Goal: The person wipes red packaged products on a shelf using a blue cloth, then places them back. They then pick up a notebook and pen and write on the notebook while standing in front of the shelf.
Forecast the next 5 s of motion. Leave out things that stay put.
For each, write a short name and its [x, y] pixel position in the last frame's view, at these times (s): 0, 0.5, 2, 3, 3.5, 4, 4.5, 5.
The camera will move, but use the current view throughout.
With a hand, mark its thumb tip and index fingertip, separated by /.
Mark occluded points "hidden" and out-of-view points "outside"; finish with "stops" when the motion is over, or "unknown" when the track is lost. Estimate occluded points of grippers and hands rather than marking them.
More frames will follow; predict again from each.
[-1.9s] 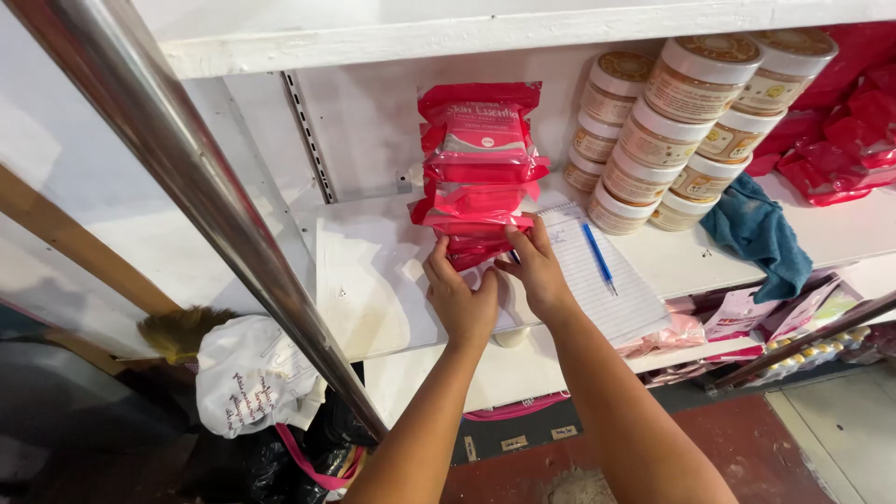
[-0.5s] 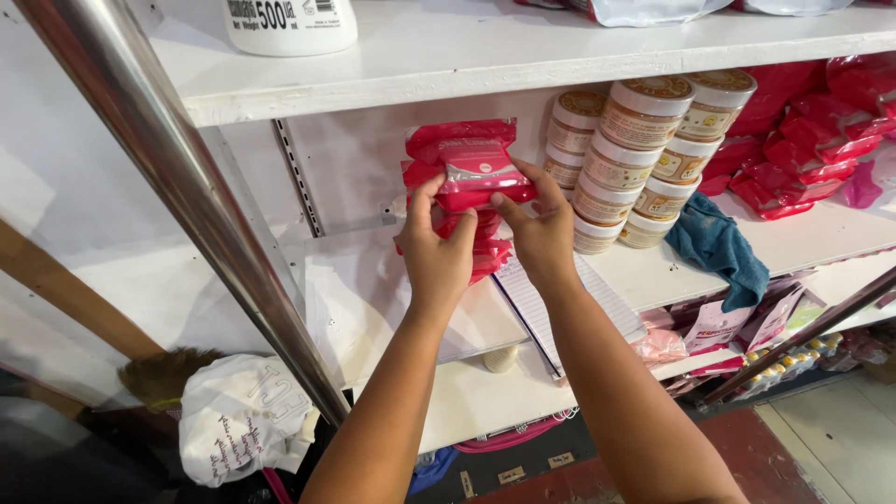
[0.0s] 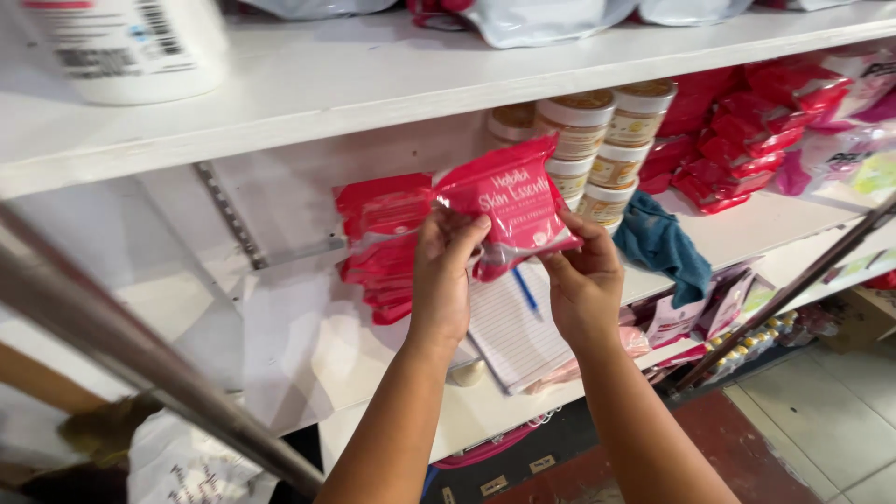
red Skin Essential soap packet: [507, 210] [609, 240] [607, 270] [614, 268] [610, 242] [652, 238] [567, 275] [600, 251]
blue cloth: [661, 245] [661, 245] [687, 257] [673, 340] [658, 282] [637, 261] [631, 272] [606, 287]
left hand: [480, 220]/[472, 205] [623, 225]/[619, 221] [610, 237]/[605, 245] [608, 232]/[610, 242] [645, 234]/[639, 224] [623, 262]/[633, 259] [584, 236]/[633, 236] [611, 286]/[603, 261]
right hand: [550, 250]/[564, 217] [689, 260]/[702, 215] [706, 221]/[703, 212] [694, 267]/[647, 262] [673, 294]/[675, 260] [667, 250]/[675, 220] [672, 265]/[679, 238] [620, 304]/[620, 282]

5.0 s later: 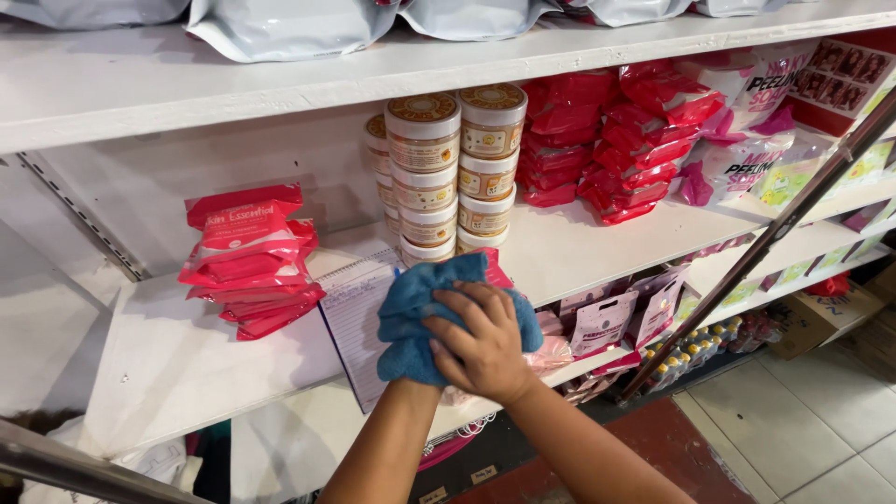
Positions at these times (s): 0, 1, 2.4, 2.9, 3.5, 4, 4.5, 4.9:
red Skin Essential soap packet: [490, 270] [358, 312] [568, 238] [567, 232] [568, 222] stops
blue cloth: [441, 315] [401, 269] [402, 322] stops
left hand: [479, 310]/[479, 282] [287, 290]/[332, 280] [595, 277]/[576, 220] [580, 254]/[571, 212] [579, 239]/[565, 210] [579, 235]/[560, 207] [571, 249]/[563, 210] [494, 271]/[489, 230]
right hand: [436, 336]/[431, 313] [389, 269]/[409, 240] [603, 248]/[604, 237] [597, 232]/[600, 230] [602, 228]/[604, 214] [600, 239]/[599, 214] [594, 252]/[601, 217] [508, 281]/[515, 244]

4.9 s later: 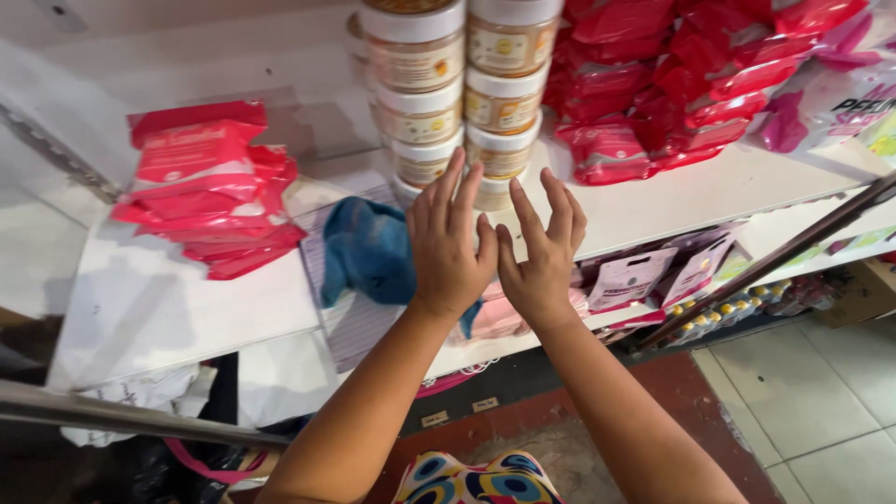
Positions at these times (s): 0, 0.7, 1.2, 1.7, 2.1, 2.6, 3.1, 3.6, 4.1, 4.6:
red Skin Essential soap packet: [193, 154] [193, 154] [197, 156] [239, 137] [303, 177] [297, 188] [429, 173] [452, 215] [493, 210] [478, 179]
blue cloth: [372, 255] [372, 255] [372, 255] [372, 255] [372, 255] [356, 269] [404, 216] [513, 247] [521, 303] [483, 248]
left hand: [481, 218]/[474, 164] [187, 232]/[106, 170] [171, 220]/[110, 170] [134, 201]/[81, 161] [217, 189]/[237, 169] [226, 194]/[243, 172] [380, 214]/[409, 199] [395, 187]/[429, 191] [454, 190]/[433, 172] [438, 184]/[509, 195]
right hand: [502, 229]/[512, 183] [232, 228]/[207, 172] [187, 208]/[187, 142] [224, 206]/[228, 143] [309, 247]/[335, 174] [360, 247]/[366, 214] [375, 256]/[367, 200] [549, 192]/[544, 176] [506, 223]/[489, 202] [485, 226]/[516, 179]

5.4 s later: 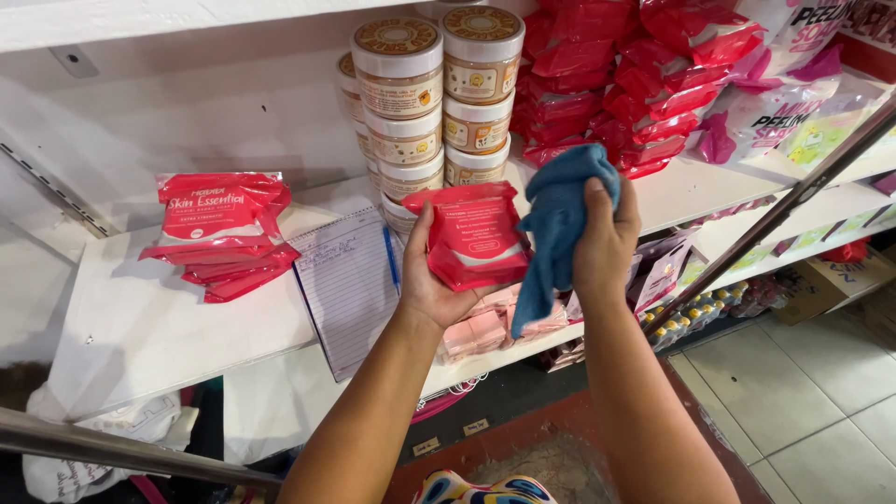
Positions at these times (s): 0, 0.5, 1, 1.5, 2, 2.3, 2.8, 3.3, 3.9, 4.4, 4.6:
red Skin Essential soap packet: [473, 235] [434, 232] [364, 239] [435, 233] [576, 173] [590, 165] [571, 156] [572, 160] [581, 155] [593, 151] [593, 151]
blue cloth: [560, 224] [452, 244] [433, 235] [443, 255] stops
left hand: [425, 201]/[483, 199] [418, 222]/[452, 215] [308, 221]/[376, 199] [398, 204]/[443, 204] [599, 227]/[558, 161] [606, 198]/[599, 155] [591, 181]/[584, 145] [591, 180]/[550, 155] [588, 194]/[556, 148] [515, 206]/[503, 153] [401, 222]/[375, 172]
right hand: [579, 188]/[573, 183] [467, 272]/[481, 230] [446, 250]/[453, 215] [493, 254]/[485, 225] [614, 210]/[619, 182] [636, 190]/[629, 177] [611, 169]/[621, 155] [609, 171]/[628, 153] [610, 183]/[615, 155] [538, 198]/[540, 163] [441, 221]/[434, 184]

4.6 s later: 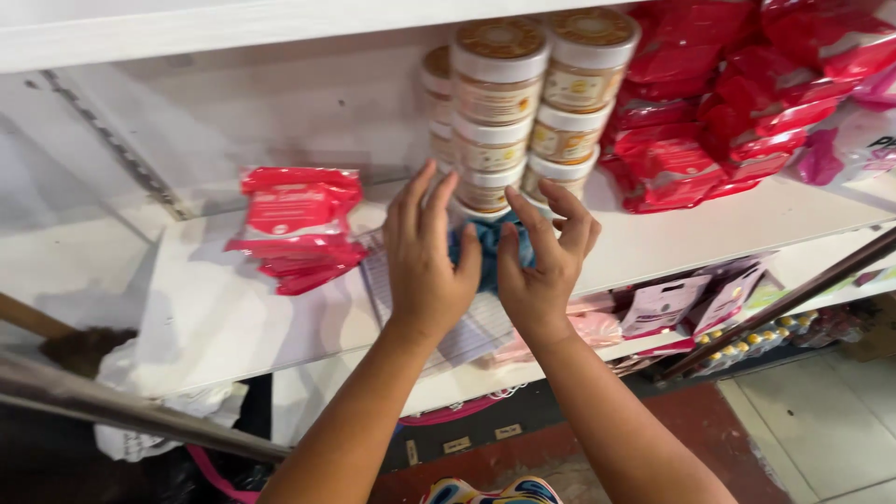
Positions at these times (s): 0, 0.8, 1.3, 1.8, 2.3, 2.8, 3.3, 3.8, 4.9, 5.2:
red Skin Essential soap packet: [291, 207] [304, 193] [403, 208] [446, 226] [494, 232] [553, 216] [564, 234] [571, 253] [512, 257] [516, 257]
blue cloth: [487, 249] [487, 249] [487, 249] [517, 254] [633, 220] [557, 248] [628, 272] [599, 302] [539, 267] [591, 260]
left hand: [470, 229]/[451, 173] [304, 242]/[273, 196] [356, 235]/[372, 215] [419, 230]/[430, 215] [465, 218]/[482, 222] [546, 249]/[550, 262] [544, 222]/[556, 235] [556, 242]/[530, 240] [480, 220]/[546, 230] [485, 223]/[539, 220]
right hand: [512, 231]/[513, 192] [316, 223]/[331, 186] [429, 255]/[443, 205] [516, 240]/[539, 209] [648, 223]/[662, 196] [549, 246]/[543, 228] [655, 234]/[626, 220] [625, 266]/[630, 252] [568, 231]/[571, 220] [632, 200]/[634, 208]

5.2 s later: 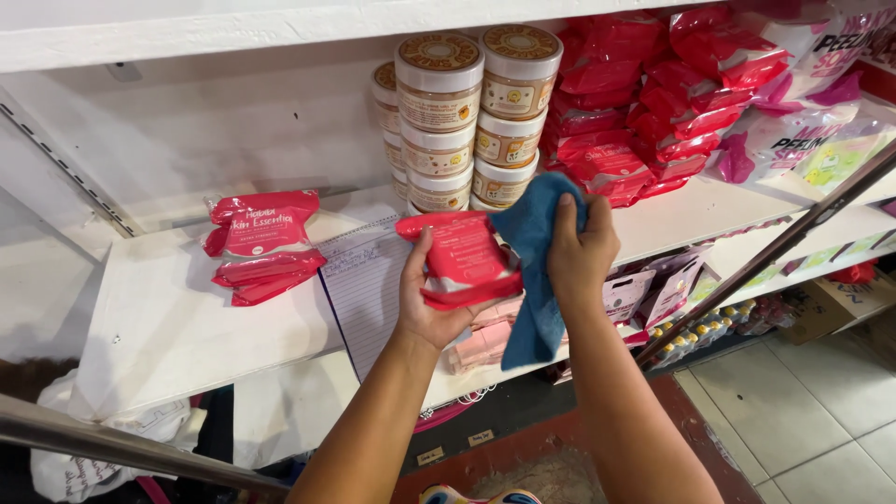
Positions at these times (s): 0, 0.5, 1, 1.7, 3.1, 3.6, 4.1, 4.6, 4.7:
red Skin Essential soap packet: [463, 259] [423, 256] [401, 249] [616, 175] [644, 136] stops
blue cloth: [538, 259] [479, 252] [481, 282] [461, 268] stops
left hand: [428, 228]/[481, 223] [383, 229]/[436, 220] [346, 227]/[415, 210] [610, 231]/[556, 175] [643, 172]/[607, 127] [639, 173]/[630, 127] [637, 163]/[624, 121] [639, 167]/[634, 136] [635, 167]/[632, 136]
right hand: [562, 199]/[565, 207] [477, 250]/[482, 227] [469, 264]/[472, 235] [642, 213]/[649, 184] [672, 167]/[705, 135] [674, 170]/[686, 146] [670, 176]/[690, 136] [658, 195]/[680, 149] [658, 196]/[677, 149]

